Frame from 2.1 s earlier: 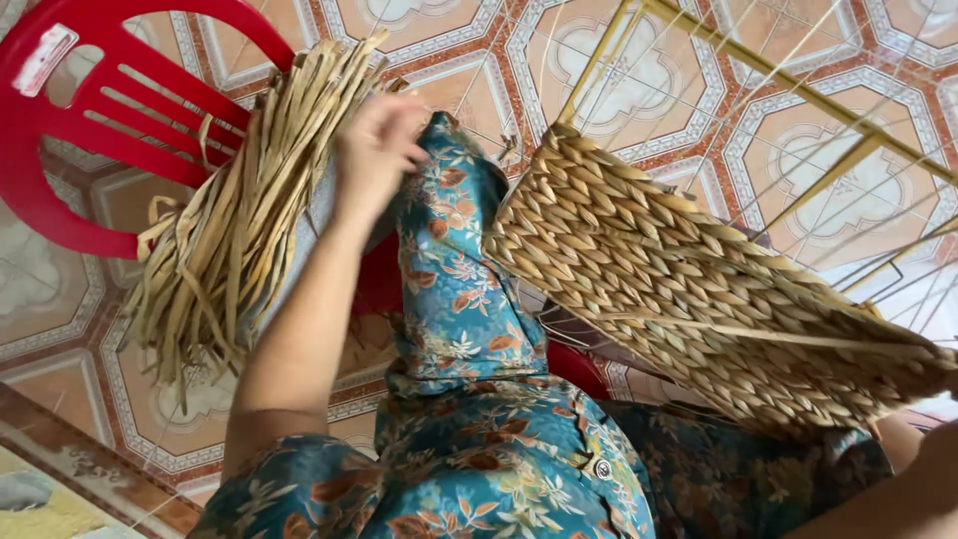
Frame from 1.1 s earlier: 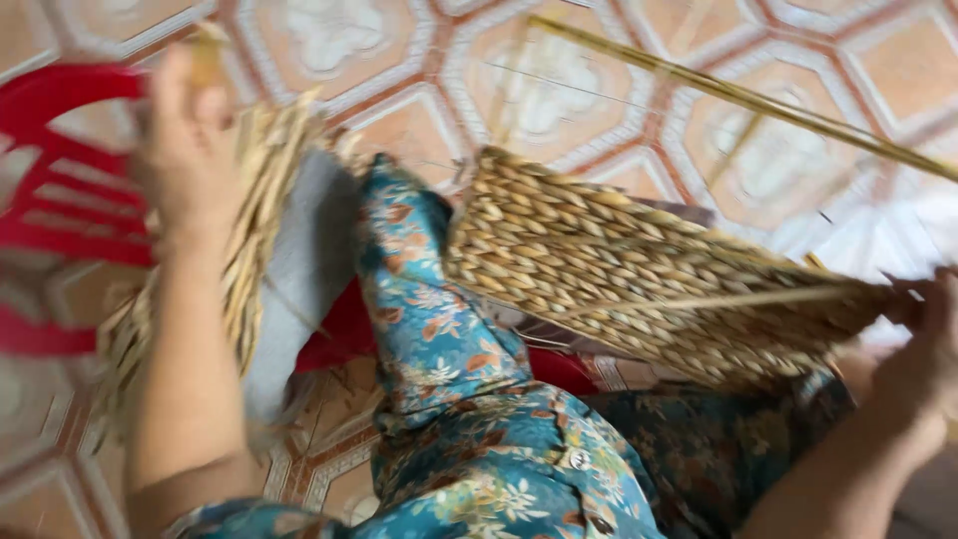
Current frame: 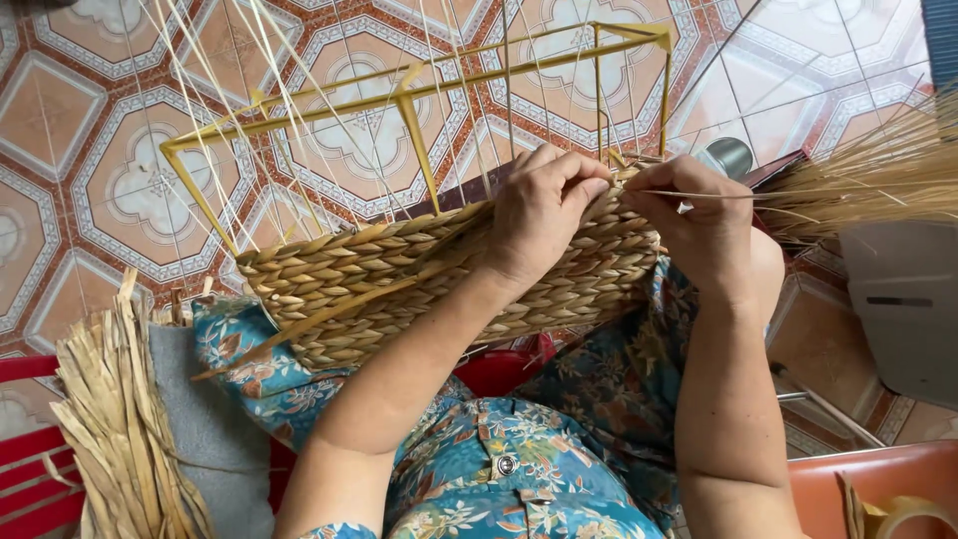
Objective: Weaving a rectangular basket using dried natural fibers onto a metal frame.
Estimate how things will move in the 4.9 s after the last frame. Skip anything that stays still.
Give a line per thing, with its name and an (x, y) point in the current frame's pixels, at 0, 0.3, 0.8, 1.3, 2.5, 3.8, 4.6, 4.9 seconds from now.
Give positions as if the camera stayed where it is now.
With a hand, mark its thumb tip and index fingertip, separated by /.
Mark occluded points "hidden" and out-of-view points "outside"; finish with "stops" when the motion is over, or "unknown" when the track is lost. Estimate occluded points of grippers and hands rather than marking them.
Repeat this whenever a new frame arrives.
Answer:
woven basket on yellow metal frame: (449, 262) (446, 255) (431, 250) (431, 247) (460, 267) (467, 251) (446, 253) (452, 254)
dried fiber strand: (389, 290) (389, 286) (382, 263) (344, 326) (379, 259) (339, 240) (409, 145) (433, 77)
left hand: (606, 187)/(599, 173) (611, 180)/(600, 176) (533, 205)/(562, 182) (565, 168)/(554, 157) (510, 212)/(514, 200) (480, 180)/(472, 166) (511, 235)/(496, 211) (504, 135)/(512, 126)
right hand: (628, 196)/(637, 186) (622, 198)/(630, 186) (635, 144)/(632, 139) (586, 158)/(592, 147) (562, 195)/(553, 163) (558, 152)/(562, 150) (523, 177)/(527, 160) (544, 161)/(544, 156)

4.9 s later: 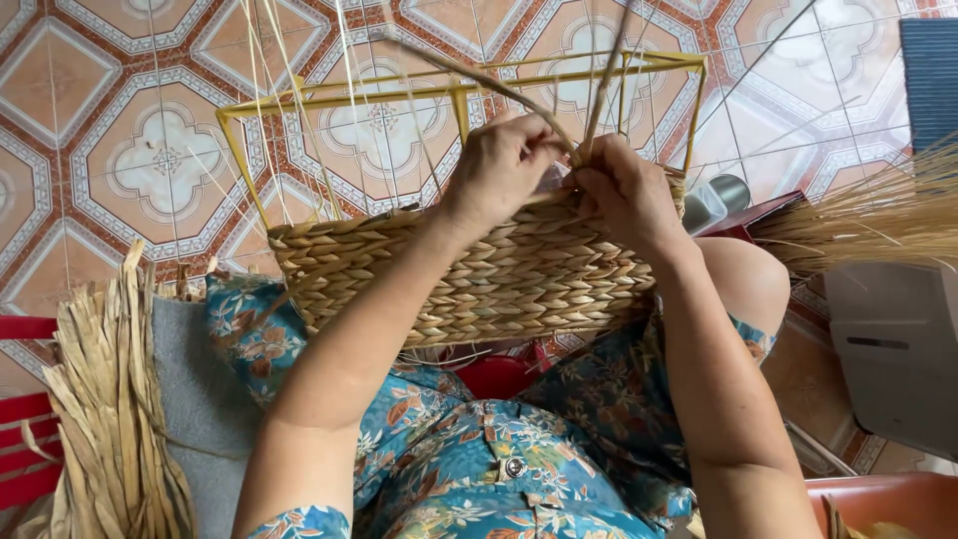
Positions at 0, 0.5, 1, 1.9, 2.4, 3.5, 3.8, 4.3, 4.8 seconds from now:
woven basket on yellow metal frame: (482, 255) (505, 265) (504, 260) (484, 257) (495, 256) (481, 252) (494, 257) stops
dried fiber strand: (486, 82) (521, 187) (539, 192) (367, 88) (326, 133) (277, 238) (323, 232) (286, 288) (284, 299)
left hand: (548, 145)/(555, 138) (554, 214)/(544, 147) (523, 225)/(531, 182) (535, 144)/(534, 152) (485, 216)/(426, 150) (456, 205)/(447, 188) (502, 187)/(495, 187) (492, 221)/(503, 211) (455, 204)/(448, 187)
right hand: (582, 175)/(582, 170) (559, 191)/(557, 185) (586, 159)/(589, 155) (553, 180)/(558, 171) (529, 186)/(525, 184) (505, 201)/(505, 186) (527, 187)/(531, 176) (522, 180)/(523, 172) (508, 189)/(512, 178)

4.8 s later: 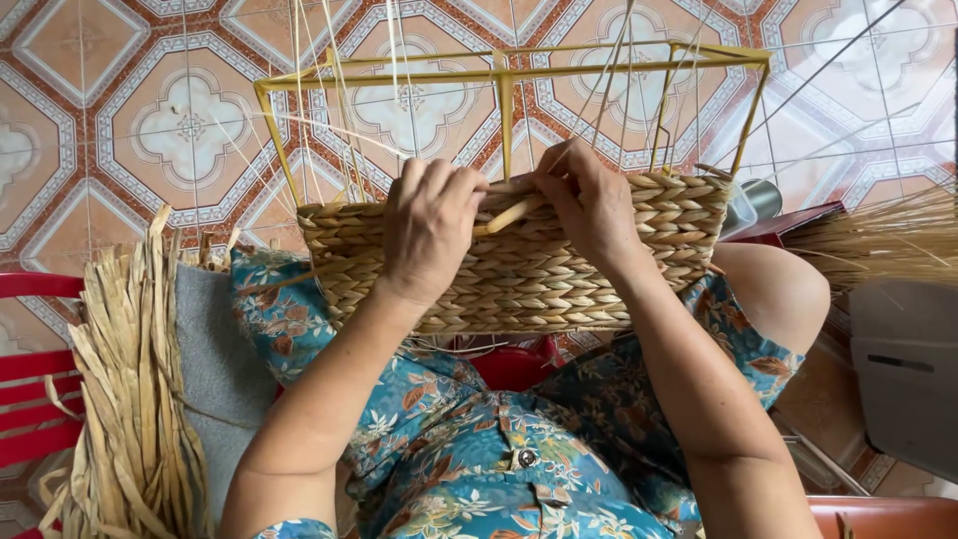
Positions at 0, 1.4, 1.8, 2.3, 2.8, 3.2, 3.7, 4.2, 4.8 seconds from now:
dried fiber strand: (307, 275) (422, 84) (617, 88) (387, 253) (358, 267) (282, 307) (303, 308) (432, 269) (367, 327)
left hand: (485, 190)/(481, 172) (497, 163)/(490, 124) (501, 165)/(498, 147) (385, 233)/(387, 223) (511, 301)/(475, 234) (482, 212)/(486, 201) (508, 186)/(512, 171) (476, 211)/(468, 183) (272, 266)/(255, 247)
right hand: (541, 178)/(546, 167) (521, 169)/(527, 165) (529, 176)/(527, 162) (673, 173)/(667, 162) (565, 208)/(555, 189) (517, 214)/(508, 181) (527, 185)/(530, 177) (509, 195)/(500, 185) (627, 209)/(623, 200)

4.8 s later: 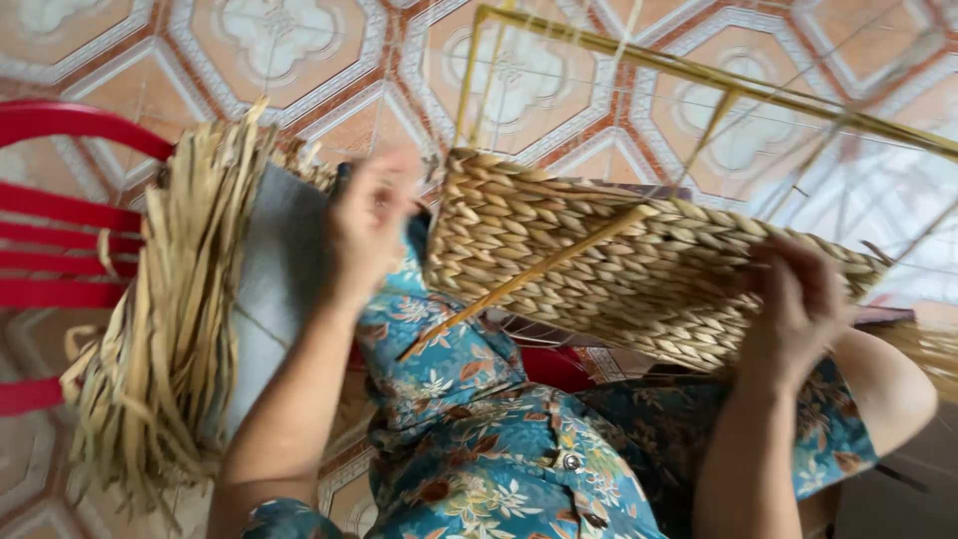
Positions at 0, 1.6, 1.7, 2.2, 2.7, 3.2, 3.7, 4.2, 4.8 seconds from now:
woven basket on yellow metal frame: (636, 255) (661, 269) (671, 270) (678, 273) (674, 274) (669, 269) (669, 274) stops
dried fiber strand: (524, 280) (524, 280) (524, 280) (641, 251) (665, 243) (461, 249) (667, 165) (652, 139) (604, 177)
dried fiber strand: hidden (216, 11) (447, 125) (427, 245) (434, 218) (418, 228) (412, 248) (529, 241) (534, 243)
left hand: (412, 184)/(406, 159) (286, 91)/(263, 56) (433, 144)/(417, 123) (672, 223)/(668, 209) (655, 205)/(655, 204) (608, 220)/(632, 201) (688, 234)/(669, 207) (679, 149)/(679, 153) (594, 168)/(590, 152)
right hand: (780, 260)/(781, 249) (806, 290)/(801, 276) (764, 270)/(769, 246) (709, 233)/(718, 232) (693, 235)/(705, 232) (715, 186)/(714, 189) (661, 202)/(668, 183) (676, 194)/(681, 187) (660, 186)/(663, 180)

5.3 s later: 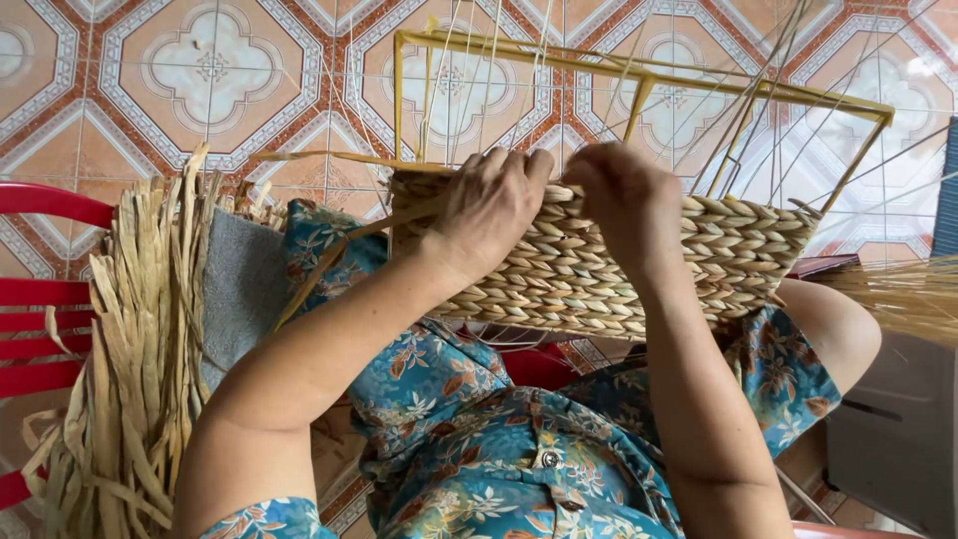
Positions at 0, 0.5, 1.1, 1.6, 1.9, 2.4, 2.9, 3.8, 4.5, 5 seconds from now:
woven basket on yellow metal frame: (591, 247) (590, 252) (595, 254) (601, 255) (610, 256) (593, 255) (592, 252) (584, 252) (581, 252) (598, 247)
dried fiber strand: (389, 163) (357, 175) (344, 174) hidden hidden hidden hidden hidden hidden hidden
dried fiber strand: (374, 228) (410, 171) (403, 77) (393, 206) (335, 232) (357, 150) (367, 178) (506, 48) (353, 197) (390, 139)
left hand: (522, 175)/(531, 161) (530, 185)/(527, 169) (488, 76)/(542, 99) (569, 264)/(607, 178) (526, 286)/(558, 222) (495, 212)/(489, 166) (477, 221)/(502, 177) (504, 107)/(513, 134) (473, 174)/(481, 164) (484, 201)/(463, 180)
right hand: (579, 163)/(580, 157) (541, 176)/(550, 165) (542, 166)/(545, 163) (526, 190)/(528, 171) (529, 181)/(528, 170) (535, 174)/(535, 157) (570, 153)/(574, 142) (520, 167)/(522, 159) (536, 149)/(540, 146) (483, 176)/(486, 166)

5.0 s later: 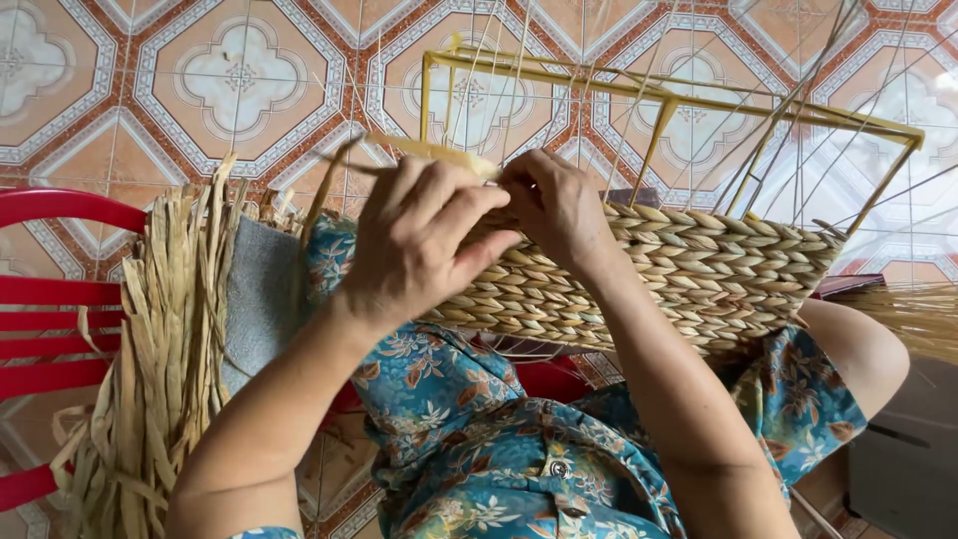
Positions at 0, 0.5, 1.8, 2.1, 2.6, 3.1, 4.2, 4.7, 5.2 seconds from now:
woven basket on yellow metal frame: (621, 262) (616, 259) (598, 260) (603, 256) (594, 268) (585, 247) (610, 249) (595, 268) (599, 262)
dried fiber strand: (419, 150) (432, 96) (468, 102) (447, 186) (447, 202) (446, 197) (446, 197) (473, 198) (479, 204)
left hand: (512, 213)/(492, 192) (471, 90)/(490, 130) (471, 168)/(473, 169) (479, 198)/(486, 191) (398, 192)/(387, 183) (218, 240)/(209, 238) unknown
right hand: (508, 188)/(511, 179) (522, 175)/(521, 170) (486, 179)/(489, 162) (480, 179)/(477, 162) (477, 183)/(479, 146) (619, 263)/(615, 254) (613, 253)/(606, 242) (485, 184)/(490, 144) (492, 204)/(498, 202)

